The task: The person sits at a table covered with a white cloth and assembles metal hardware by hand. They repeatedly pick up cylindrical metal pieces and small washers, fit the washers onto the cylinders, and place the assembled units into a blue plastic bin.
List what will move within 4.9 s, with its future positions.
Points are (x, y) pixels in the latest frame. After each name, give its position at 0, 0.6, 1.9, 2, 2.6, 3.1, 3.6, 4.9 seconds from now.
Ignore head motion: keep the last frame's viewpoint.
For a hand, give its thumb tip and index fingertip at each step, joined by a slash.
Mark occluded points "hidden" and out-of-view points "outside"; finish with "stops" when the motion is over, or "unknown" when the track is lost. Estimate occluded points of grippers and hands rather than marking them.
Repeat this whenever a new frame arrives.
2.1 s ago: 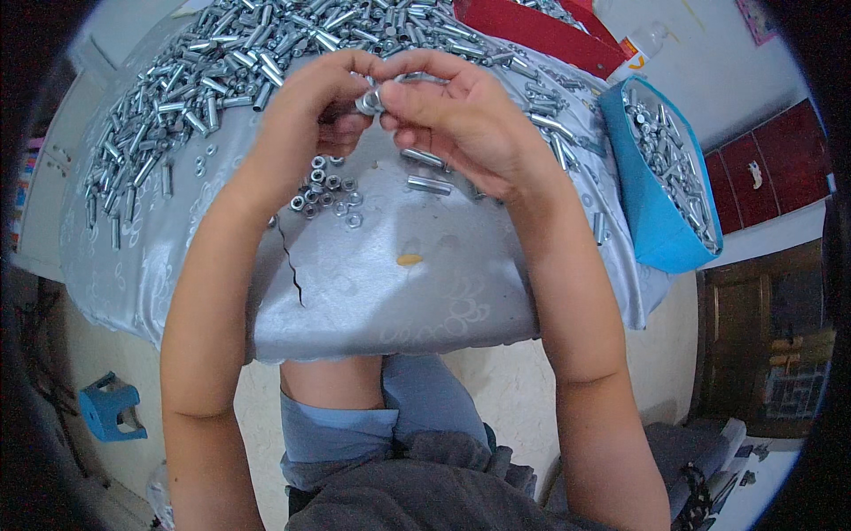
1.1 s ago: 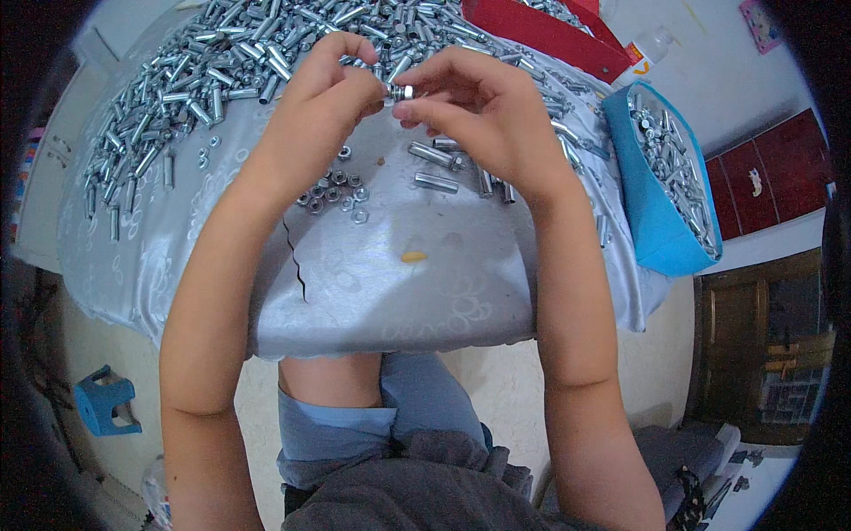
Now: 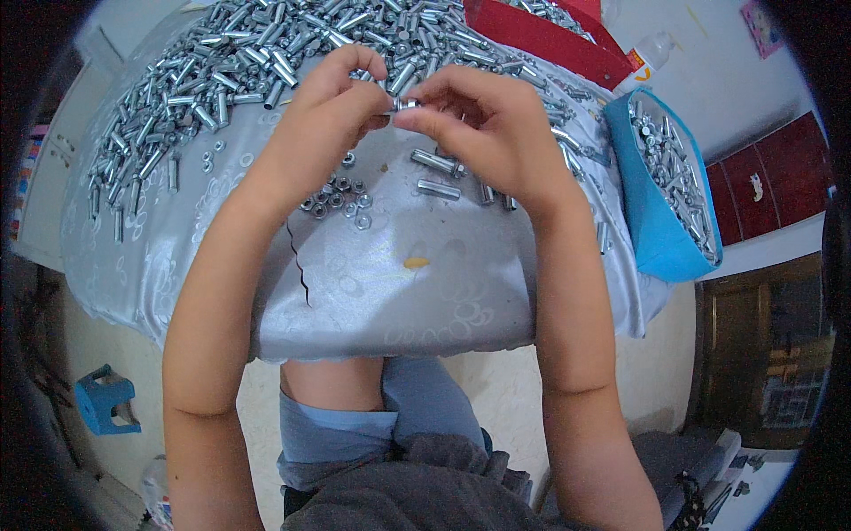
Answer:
silver expansion bolt with sleeve: (391, 105) (393, 98) (419, 79) (434, 78) (423, 83) (439, 88) (327, 6) outside
small silver hex nut: (411, 105) hidden (452, 85) (461, 82) (453, 85) (461, 93) hidden outside
left hand: (385, 90)/(390, 75) (391, 87)/(389, 72) (415, 60)/(412, 87) (409, 52)/(411, 83) (408, 82)/(406, 106) (404, 94)/(426, 69) (329, 20)/outside (310, 9)/(314, 4)
right hand: (410, 125)/(422, 109) (406, 95)/(414, 112) (456, 51)/(452, 112) (458, 49)/(456, 111) (454, 50)/(458, 110) (446, 64)/(464, 117) (425, 123)/(450, 114) (423, 103)/(396, 53)

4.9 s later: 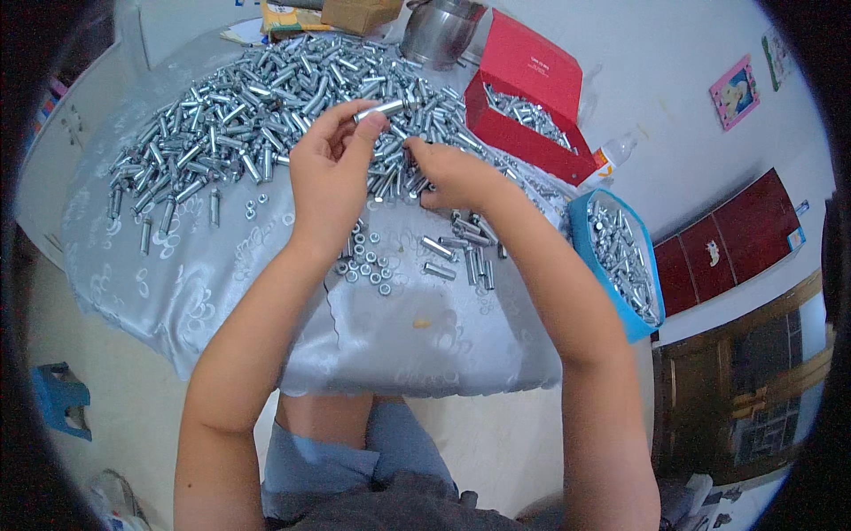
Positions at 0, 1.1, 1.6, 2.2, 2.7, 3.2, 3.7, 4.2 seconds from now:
silver expansion bolt with sleeve: (386, 109) (376, 102) (365, 91) (357, 90) (366, 92) stops
small silver hex nut: (410, 101) (400, 93) (389, 79) (381, 79) (389, 83) stops
handful of silver expansion bolts: hidden (437, 134) (480, 265) hidden hidden hidden hidden hidden
left hand: (381, 118)/(378, 109) (373, 112)/(372, 103) (361, 101)/(360, 91) (357, 99)/(357, 92) (362, 101)/(359, 92) stops
right hand: (428, 195)/(413, 149) (427, 130)/(437, 128) (454, 228)/(454, 240) (464, 194)/(478, 200) (474, 273)/(492, 258) (470, 252)/(481, 237) (470, 250)/(474, 241) (426, 265)/(435, 254)

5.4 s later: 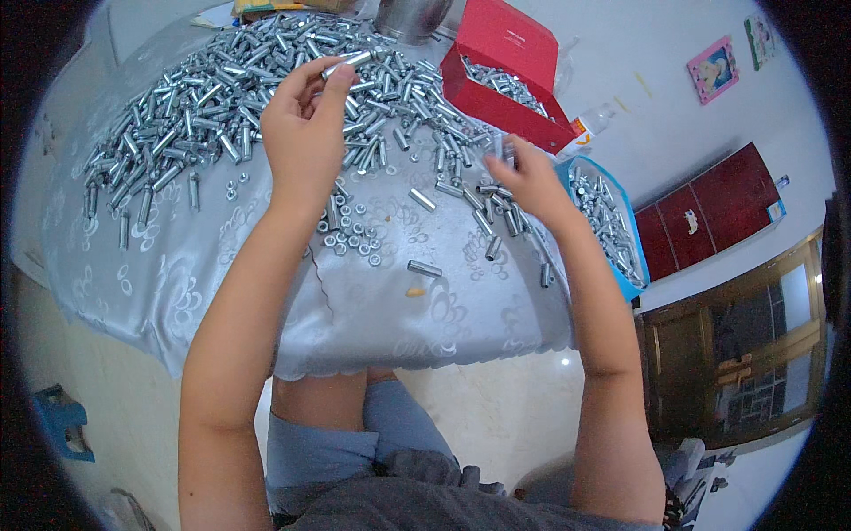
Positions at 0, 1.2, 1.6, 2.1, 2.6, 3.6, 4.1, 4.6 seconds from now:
silver expansion bolt with sleeve: (350, 64) (352, 68) (377, 86) (458, 189) hidden hidden hidden hidden
small silver hex nut: (374, 54) (376, 60) (402, 81) hidden hidden hidden hidden hidden
handful of silver expansion bolts: hidden (466, 177) (484, 159) (485, 228) hidden hidden hidden hidden
left hand: (350, 72)/(346, 64) (351, 72)/(350, 66) (374, 91)/(371, 81) (446, 165)/(445, 172) (253, 61)/(279, 69) (220, 67)/(241, 67) (220, 70)/(241, 68) (202, 75)/(223, 72)
right hand: (490, 164)/(498, 162) (454, 170)/(473, 174) (471, 132)/(470, 141) (483, 186)/(476, 199) (413, 35)/(408, 48) (372, 132)/(389, 136) (306, 139)/(294, 121) (320, 89)/(326, 79)

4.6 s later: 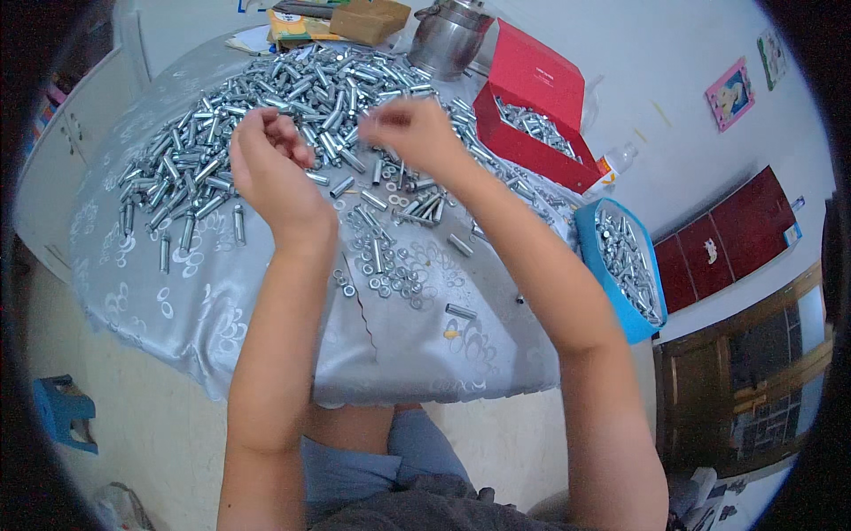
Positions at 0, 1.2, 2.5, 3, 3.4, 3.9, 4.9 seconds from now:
left hand: (255, 116)/(275, 114) (275, 114)/(292, 115) (553, 260)/(554, 246) (537, 245)/(543, 236) (552, 202)/(557, 193) (546, 201)/(548, 194) (351, 62)/(333, 59)
right hand: (366, 132)/(370, 122) (451, 146)/(456, 142) (413, 242)/(409, 231) (427, 239)/(424, 207) (431, 239)/(423, 225) (431, 232)/(422, 197) (457, 234)/(455, 227)

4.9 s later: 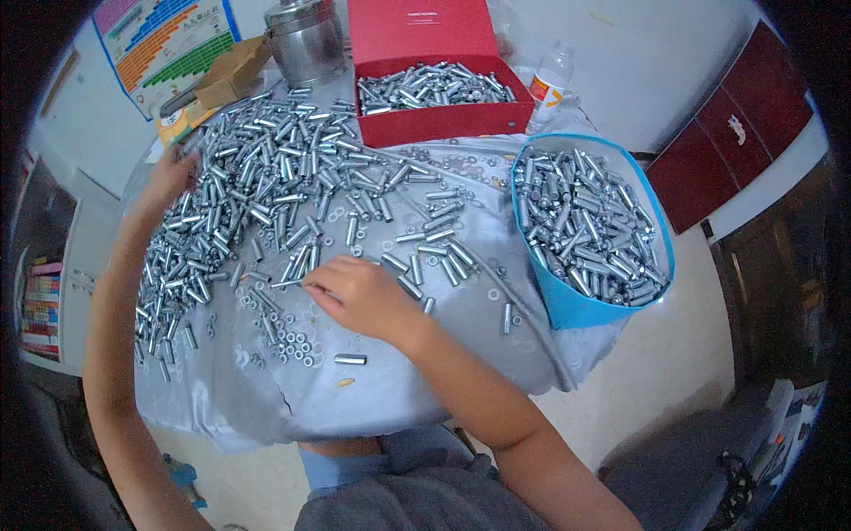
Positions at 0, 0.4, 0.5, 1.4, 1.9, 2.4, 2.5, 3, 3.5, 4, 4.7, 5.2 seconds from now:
silver metal sleeve: (331, 295) (346, 290) (345, 290) (344, 293) (350, 289) (356, 287) (358, 286) (358, 288) stops
left hand: (204, 158)/(199, 157) (308, 168)/(302, 150) (339, 171)/(334, 152) (354, 172)/(341, 171) (268, 129)/(277, 152) (261, 211)/(253, 229) (223, 167)/(215, 179) (322, 207)/(302, 190) (357, 194)/(314, 179) (333, 188)/(317, 190) (296, 213)/(275, 207) (301, 205)/(289, 210)

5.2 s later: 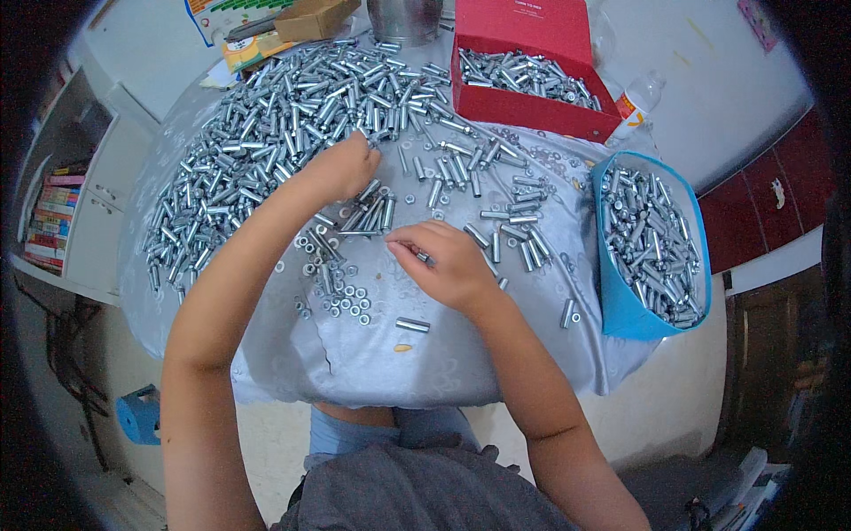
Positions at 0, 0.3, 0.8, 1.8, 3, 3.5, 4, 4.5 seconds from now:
silver expansion bolt with sleeve: hidden (377, 177) (387, 184) (345, 178) hidden hidden hidden hidden
left hand: (377, 157)/(359, 159) (389, 197)/(367, 184) (397, 195)/(388, 198) (355, 206)/(339, 212) (303, 189)/(301, 174) (368, 240)/(359, 209) (311, 212)/(311, 199) (306, 218)/(292, 185)
right hand: (399, 249)/(397, 242) (400, 249)/(397, 239) (413, 239)/(412, 226) (421, 228)/(421, 215) (477, 206)/(485, 188) (438, 253)/(440, 241) (325, 202)/(323, 174) (385, 224)/(385, 205)

